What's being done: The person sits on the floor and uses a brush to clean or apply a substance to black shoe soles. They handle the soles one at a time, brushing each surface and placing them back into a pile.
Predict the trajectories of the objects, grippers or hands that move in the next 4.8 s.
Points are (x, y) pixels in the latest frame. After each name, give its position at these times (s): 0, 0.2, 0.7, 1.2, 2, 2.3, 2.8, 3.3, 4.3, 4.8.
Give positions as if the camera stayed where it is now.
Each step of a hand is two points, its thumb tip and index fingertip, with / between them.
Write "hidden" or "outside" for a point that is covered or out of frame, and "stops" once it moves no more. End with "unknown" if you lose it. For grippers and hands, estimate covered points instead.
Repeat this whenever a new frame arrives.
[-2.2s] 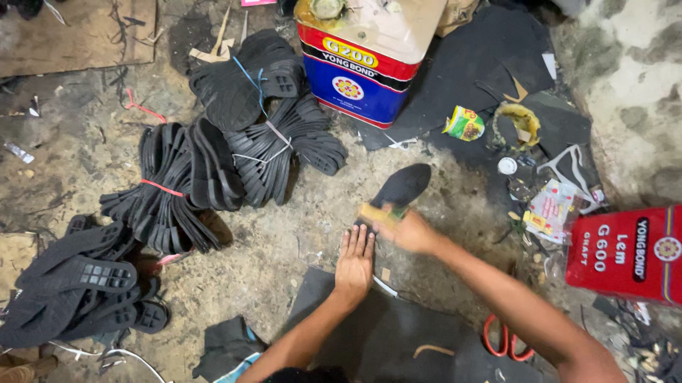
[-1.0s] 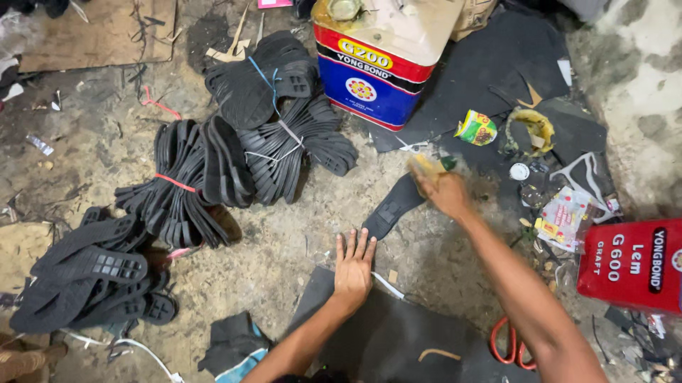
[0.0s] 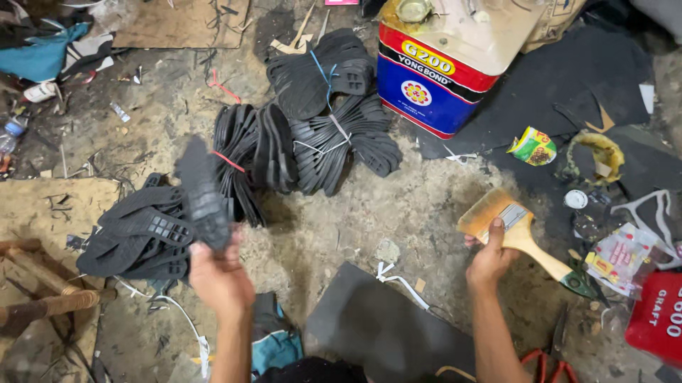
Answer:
wide wooden-handled paintbrush: (516, 234) (509, 233) (512, 243) (493, 240) (436, 222) (429, 221) (425, 227) (538, 242) (465, 200) (488, 181)
black rubber shoe sole: (202, 194) (137, 221) stops
black rubber shoe sole: (278, 147) (278, 147) (273, 150) (438, 214) (434, 216) (437, 216) (438, 214) (454, 205) (415, 222) (422, 217)
left hand: (196, 246)/(212, 233) (237, 226)/(228, 213) (266, 151)/(264, 147) (406, 255)/(412, 230) (395, 279)/(400, 252) (398, 275)/(402, 250) (399, 275)/(403, 252) (457, 213)/(449, 175) (388, 276)/(392, 250) (390, 275)/(393, 249)
right hand: (498, 222)/(500, 217) (492, 219)/(495, 213) (492, 230)/(492, 225) (473, 228)/(469, 231) (434, 228)/(439, 209) (432, 227)/(444, 225) (423, 229)/(427, 221) (521, 229)/(511, 231) (461, 209)/(464, 187) (473, 191)/(480, 187)

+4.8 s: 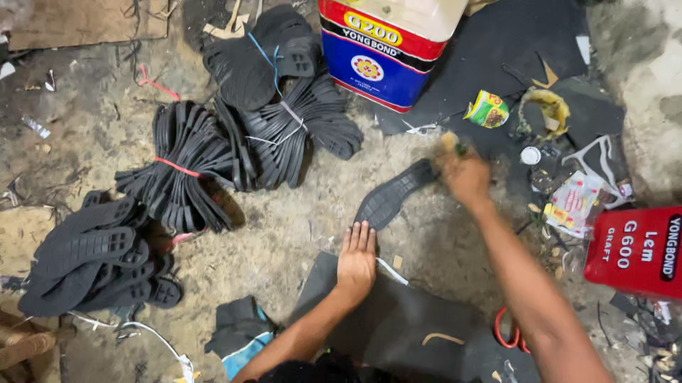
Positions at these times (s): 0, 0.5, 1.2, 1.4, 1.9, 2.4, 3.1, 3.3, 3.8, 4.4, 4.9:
wide wooden-handled paintbrush: (451, 149) (486, 158) (453, 229) (453, 229) (453, 229) (453, 225) (450, 216) (406, 197) (423, 166) (439, 177) (421, 146)
black rubber shoe sole: (393, 193) (395, 192) (393, 195) (393, 194) (392, 186) (228, 219) (376, 195) (377, 201) (375, 205) (394, 171) (392, 175)
left hand: (370, 254)/(370, 229) (372, 252)/(370, 230) (401, 208)/(409, 183) (402, 202)/(405, 187) (370, 194)/(373, 190) (311, 217)/(299, 187) (357, 216)/(360, 208) (359, 226)/(362, 218) (362, 227)/(364, 220) (383, 237)/(383, 209) (381, 240)/(381, 214)
right hand: (438, 160)/(444, 155) (464, 158)/(467, 159) (438, 148)/(438, 145) (469, 143)/(468, 144) (439, 240)/(488, 194) (440, 239)/(479, 194) (437, 213)/(436, 203) (392, 210)/(402, 202) (416, 168)/(433, 168) (427, 183)/(441, 182) (411, 156)/(415, 149)

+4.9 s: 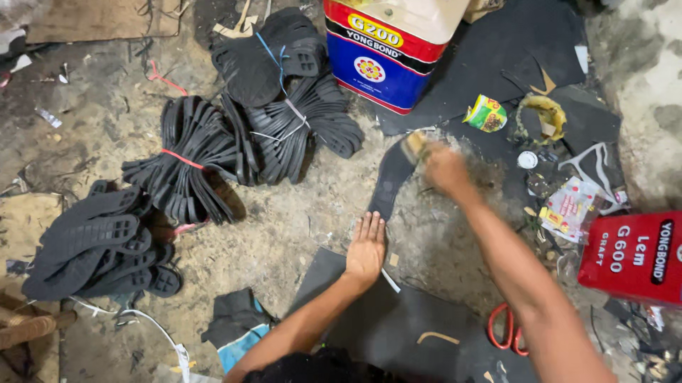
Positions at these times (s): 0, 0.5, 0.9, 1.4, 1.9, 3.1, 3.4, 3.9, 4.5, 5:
wide wooden-handled paintbrush: (420, 147) (429, 126) (403, 179) (373, 221) (422, 158) (395, 191) (445, 172) (448, 189) (435, 176) (465, 197)
black rubber shoe sole: (392, 178) (392, 179) (390, 185) (389, 185) (385, 192) (373, 205) (369, 206) (31, 235) (49, 247) (49, 247)
left hand: (379, 242)/(380, 216) (382, 238)/(383, 214) (375, 230)/(375, 210) (370, 254)/(369, 227) (372, 251)/(372, 225) (355, 236)/(348, 221) (343, 228)/(341, 212) (203, 239)/(188, 226) (255, 156)/(251, 148) (260, 156)/(256, 146)
right hand: (411, 160)/(416, 153) (410, 136)/(415, 124) (386, 186)/(387, 171) (388, 199)/(377, 186) (408, 171)/(425, 178) (390, 186)/(403, 188) (429, 166)/(431, 161) (429, 187)/(428, 194) (452, 194)/(467, 185) (459, 208)/(466, 194)

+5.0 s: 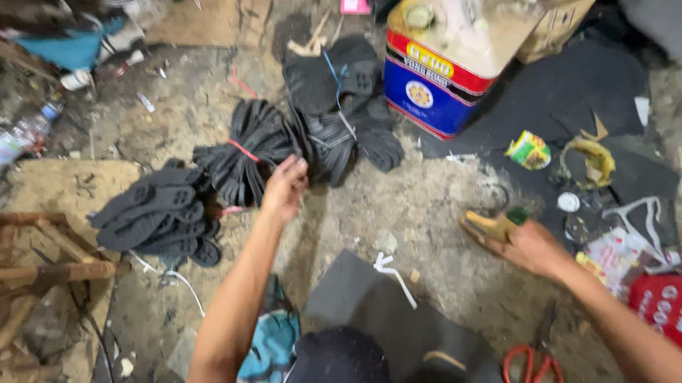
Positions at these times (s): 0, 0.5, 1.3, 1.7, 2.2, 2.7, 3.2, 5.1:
wide wooden-handled paintbrush: (492, 224) (478, 235) (439, 206) (455, 214) (459, 186) (438, 225) (528, 190) (491, 163)
black rubber shoe sole: (297, 144) (448, 217) (432, 227) (436, 225) (436, 226) (435, 225) (434, 230) (427, 217)
left hand: (304, 159)/(302, 150) (420, 269)/(430, 242) (408, 299)/(413, 271) (410, 299)/(414, 271) (410, 299)/(414, 272) (410, 299)/(414, 274) (458, 214)/(446, 179) (413, 276)/(411, 257)
right hand: (488, 240)/(497, 229) (466, 238)/(479, 241) (440, 214)/(437, 204) (458, 228)/(445, 209) (449, 212)/(447, 201) (434, 229)/(425, 215) (501, 178)/(503, 171) (469, 174)/(475, 171)

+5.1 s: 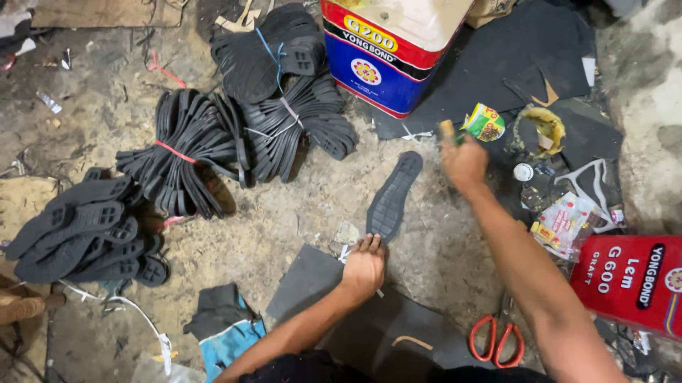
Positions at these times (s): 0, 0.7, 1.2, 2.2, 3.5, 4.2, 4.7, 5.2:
wide wooden-handled paintbrush: (451, 135) (544, 184) (523, 177) (475, 185) (411, 214) (454, 146) (394, 221) (412, 196)
black rubber shoe sole: (392, 198) (172, 95) (398, 190) (390, 218) (403, 194) stops
left hand: (385, 256)/(382, 237) (234, 145)/(215, 138) (381, 216)/(389, 196) (370, 229)/(371, 217) (387, 257)/(381, 231) (382, 264)/(381, 236) stops
right hand: (431, 148)/(437, 145) (521, 173)/(523, 169) (506, 168)/(513, 157) (451, 184)/(456, 179) (401, 213)/(404, 197) (434, 158)/(447, 159) (390, 215)/(391, 197) (400, 204)/(407, 190)

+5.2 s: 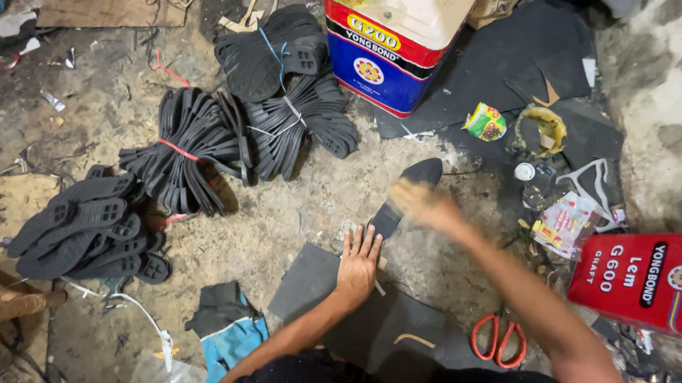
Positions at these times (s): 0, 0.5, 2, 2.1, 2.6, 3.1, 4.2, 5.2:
wide wooden-handled paintbrush: (412, 197) (478, 168) (455, 195) (456, 195) (443, 206) (460, 210) (417, 168) (407, 182)
black rubber shoe sole: (403, 198) (408, 193) (259, 189) (167, 199) (43, 231) stops
black rubber shoe sole: hidden hidden hidden (237, 150) (233, 165) (303, 133) (396, 210) (394, 212)
left hand: (379, 262)/(377, 235) (386, 238)/(388, 215) (246, 217)/(236, 200) (176, 230)/(159, 217) (247, 179)/(239, 167) (326, 190)/(326, 165) (379, 282)/(379, 251) (376, 274)/(377, 251)
right hand: (401, 204)/(408, 191) (458, 159)/(461, 159) (434, 197)/(447, 203) (435, 197)/(444, 195) (427, 214)/(432, 219) (437, 214)/(439, 219) (401, 188)/(408, 180) (408, 175)/(416, 165)

